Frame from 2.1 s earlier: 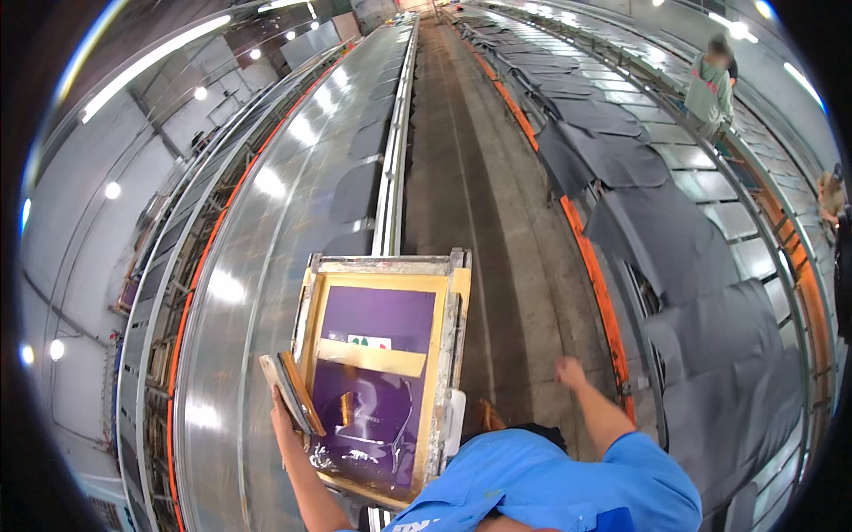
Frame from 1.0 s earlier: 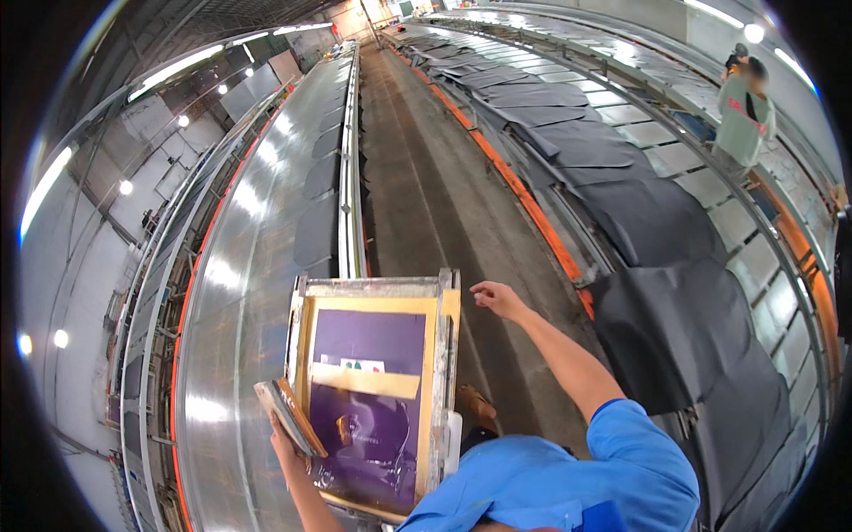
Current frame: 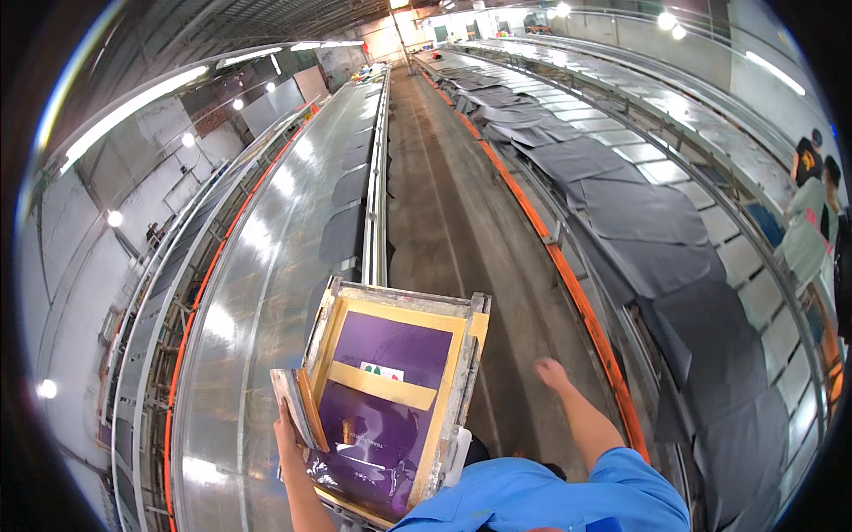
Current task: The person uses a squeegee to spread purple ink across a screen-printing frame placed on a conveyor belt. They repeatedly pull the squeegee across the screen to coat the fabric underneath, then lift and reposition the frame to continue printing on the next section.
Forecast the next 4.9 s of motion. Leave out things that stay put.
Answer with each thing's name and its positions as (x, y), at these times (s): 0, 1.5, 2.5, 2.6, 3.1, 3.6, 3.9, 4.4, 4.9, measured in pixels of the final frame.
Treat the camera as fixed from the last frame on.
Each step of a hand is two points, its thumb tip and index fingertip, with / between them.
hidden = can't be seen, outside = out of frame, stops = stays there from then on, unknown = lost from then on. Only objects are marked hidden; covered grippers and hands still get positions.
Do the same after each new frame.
screen-printing frame with purple mesh: (379, 402) (382, 218) (394, 147) (389, 148) (386, 135) (385, 127) (386, 128) (386, 123) (388, 119)
wooden squeegee: (298, 408) (333, 221) (359, 145) (355, 145) (355, 132) (355, 124) (355, 126) (358, 120) (360, 117)
left hand: (282, 395)/(302, 406) (322, 210)/(329, 226) (351, 137)/(354, 151) (350, 136)/(353, 150) (351, 124)/(351, 137) (352, 117)/(355, 128) (350, 118)/(354, 129) (354, 114)/(356, 124) (355, 111)/(356, 121)
right hand: (542, 367)/(544, 364) (472, 185)/(471, 186) (473, 170)/(476, 176) (457, 151)/(458, 155) (473, 172)/(474, 174) (478, 177)/(477, 179) (468, 127)/(469, 129) (462, 164)/(465, 167) (469, 143)/(469, 145)

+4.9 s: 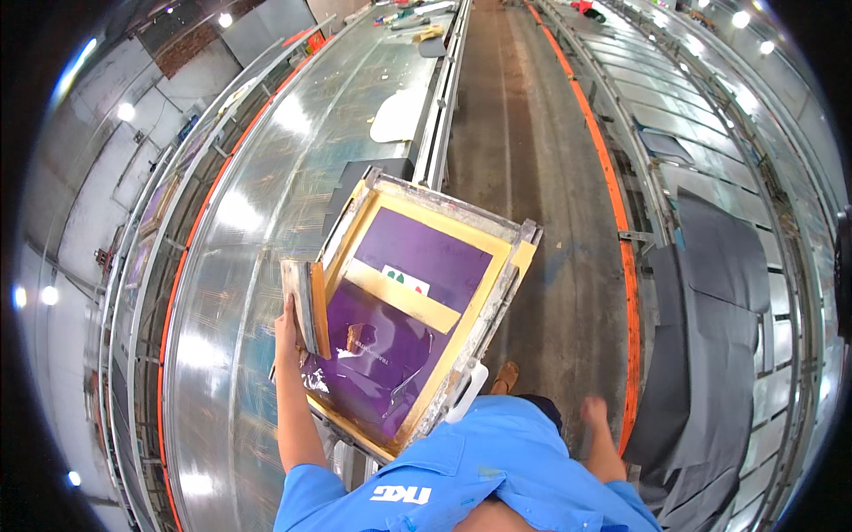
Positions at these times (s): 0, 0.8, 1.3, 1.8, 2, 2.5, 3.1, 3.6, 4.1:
screen-printing frame with purple mesh: (395, 317) (362, 312) (337, 290) (360, 227) (361, 238) (359, 246) (363, 254) (360, 243) (360, 242)
wooden squeegee: (305, 307) (293, 363) (299, 364) (353, 286) (359, 295) (360, 277) (365, 268) (380, 235) (396, 222)
left hand: (282, 295)/(297, 307) (269, 356)/(288, 364) (285, 366)/(301, 364) (344, 291)/(354, 294) (348, 297)/(361, 304) (375, 278)/(368, 288) (388, 264)/(380, 275) (392, 241)/(385, 250) (402, 240)/(391, 230)
right hand: (581, 397)/(579, 403) (442, 262)/(415, 256) (369, 215)/(353, 214) (363, 175)/(355, 175) (365, 184)/(357, 184) (359, 198)/(352, 197) stops

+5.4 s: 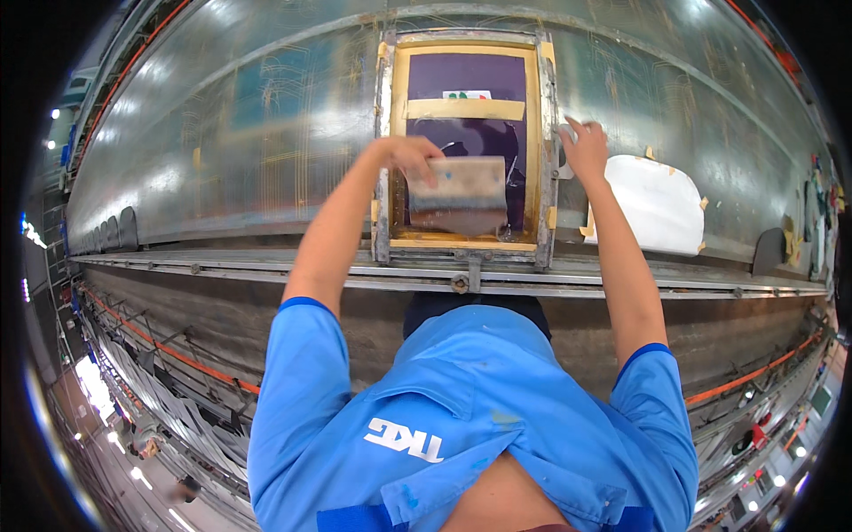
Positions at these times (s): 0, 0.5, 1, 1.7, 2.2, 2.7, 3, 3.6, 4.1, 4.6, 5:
screen-printing frame with purple mesh: (465, 144) (465, 144) (465, 144) (465, 144) (465, 144) (465, 144) (465, 144) (465, 144) (465, 146) (471, 143) (414, 128)
wooden squeegee: (457, 189) (475, 187) (478, 145) (470, 225) (475, 129) (473, 221) (472, 228) (475, 207) (466, 118) (463, 234) (378, 183)
left hand: (434, 184)/(448, 170) (441, 192)/(460, 174) (445, 152)/(459, 139) (438, 232)/(453, 215) (441, 142)/(454, 125) (441, 226)/(454, 209) (438, 233)/(452, 215) (447, 222)/(449, 204) (441, 136)/(443, 120) (427, 248)/(448, 224) (371, 212)/(356, 198)
right hand: (557, 126)/(565, 113) (512, 196)/(504, 175) (510, 160)/(502, 135) (506, 241)/(498, 214) (511, 148)/(502, 125) (509, 238)/(501, 212) (508, 243)/(500, 217) (495, 219)/(499, 204) (561, 134)/(566, 128) (578, 119)/(571, 115) (524, 99)/(517, 91)

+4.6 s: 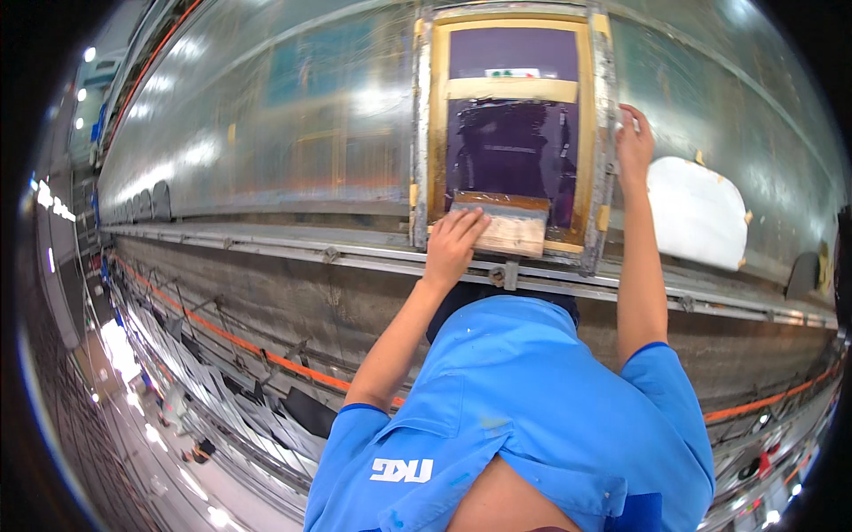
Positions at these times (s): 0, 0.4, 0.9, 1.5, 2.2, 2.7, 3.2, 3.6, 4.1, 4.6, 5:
screen-printing frame with purple mesh: (513, 130) (453, 113) (352, 127) (188, 226) (165, 276) (157, 196) (180, 181) (176, 183) (188, 180) (177, 181) (177, 181)
wooden squeegee: (501, 226) (415, 170) (300, 169) (184, 271) (174, 321) (149, 223) (168, 196) (166, 201) (178, 228) (175, 178) (176, 203)
left hand: (464, 238)/(486, 214) (407, 199)/(392, 184) (286, 180)/(312, 169) (184, 285)/(195, 279) (171, 329)/(177, 325) (144, 228)/(152, 224) (161, 198)/(170, 199) (161, 203)/(167, 202) (176, 230)/(175, 223) (171, 182)/(173, 176) (173, 204)/(174, 198)
right hand: (624, 112)/(617, 107) (568, 87)/(560, 79) (480, 91)/(499, 70) (192, 171)/(195, 162) (158, 245)/(160, 238) (162, 169)/(167, 158) (193, 158)/(198, 150) (190, 166)/(195, 158) (195, 167)/(199, 158) (179, 183)/(180, 171) (181, 205)/(179, 196)

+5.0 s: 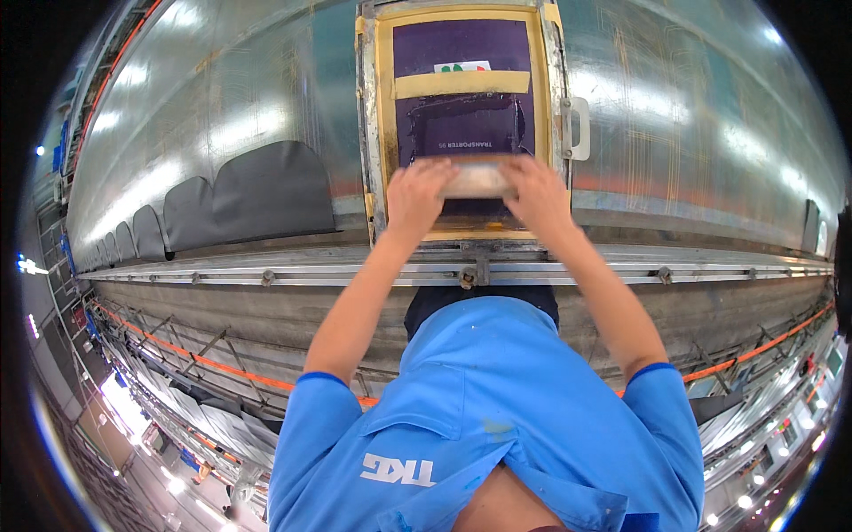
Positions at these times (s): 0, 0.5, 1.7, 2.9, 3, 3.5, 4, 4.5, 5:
screen-printing frame with purple mesh: (465, 122) (465, 122) (465, 122) (336, 122) (334, 124) (331, 129) (319, 128) stops
wooden squeegee: (473, 180) (467, 193) (467, 188) (341, 207) (337, 208) (326, 241) (320, 123) (317, 132) (318, 173)
left hand: (434, 181)/(455, 165) (430, 197)/(450, 179) (434, 196)/(451, 179) (322, 229)/(326, 204) (319, 229)/(323, 204) (307, 252)/(313, 231) (299, 142)/(307, 121) (293, 152)/(300, 132) (297, 184)/(304, 166)
right hand: (510, 188)/(504, 163) (508, 206)/(500, 178) (506, 207)/(498, 180) (438, 77)/(440, 72) (434, 77)/(436, 72) (422, 82)/(430, 75) (347, 137)/(345, 104) (349, 144)/(340, 119) (351, 182)/(342, 156)

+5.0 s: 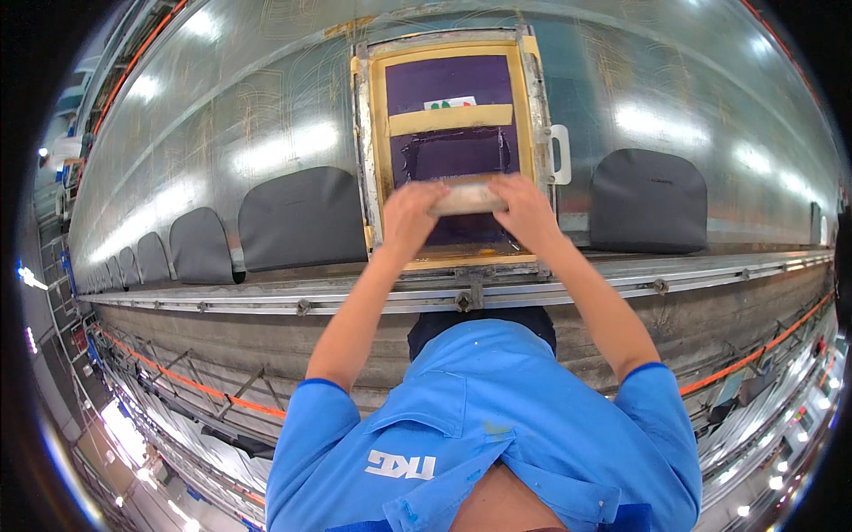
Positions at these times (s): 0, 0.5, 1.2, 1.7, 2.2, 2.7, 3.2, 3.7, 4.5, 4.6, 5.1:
screen-printing frame with purple mesh: (454, 152) (454, 152) (397, 153) (308, 172) (298, 181) (298, 181) (298, 181) (298, 181) (282, 174) (253, 183) (206, 206)
wooden squeegee: (463, 198) (469, 222) (405, 235) (310, 258) (292, 189) (301, 223) (309, 237) (319, 218) (284, 256) (259, 257) (212, 263)
left hand: (432, 207)/(447, 190) (436, 229)/(453, 213) (384, 259)/(389, 234) (290, 278)/(295, 256) (274, 205)/(279, 185) (281, 233)/(290, 215) (288, 244)/(295, 227) (293, 223)/(301, 211) (275, 271)/(270, 252) (252, 273)/(246, 255) (206, 276)/(202, 259)
right hand: (499, 210)/(493, 184) (500, 234)/(498, 208) (500, 110)/(503, 106) (384, 130)/(388, 126) (300, 189)/(317, 152) (333, 232)/(320, 212) (339, 248)/(327, 225) (349, 226)/(340, 205) (345, 113)/(351, 108) (296, 125)/(304, 119) (235, 170)/(240, 165)

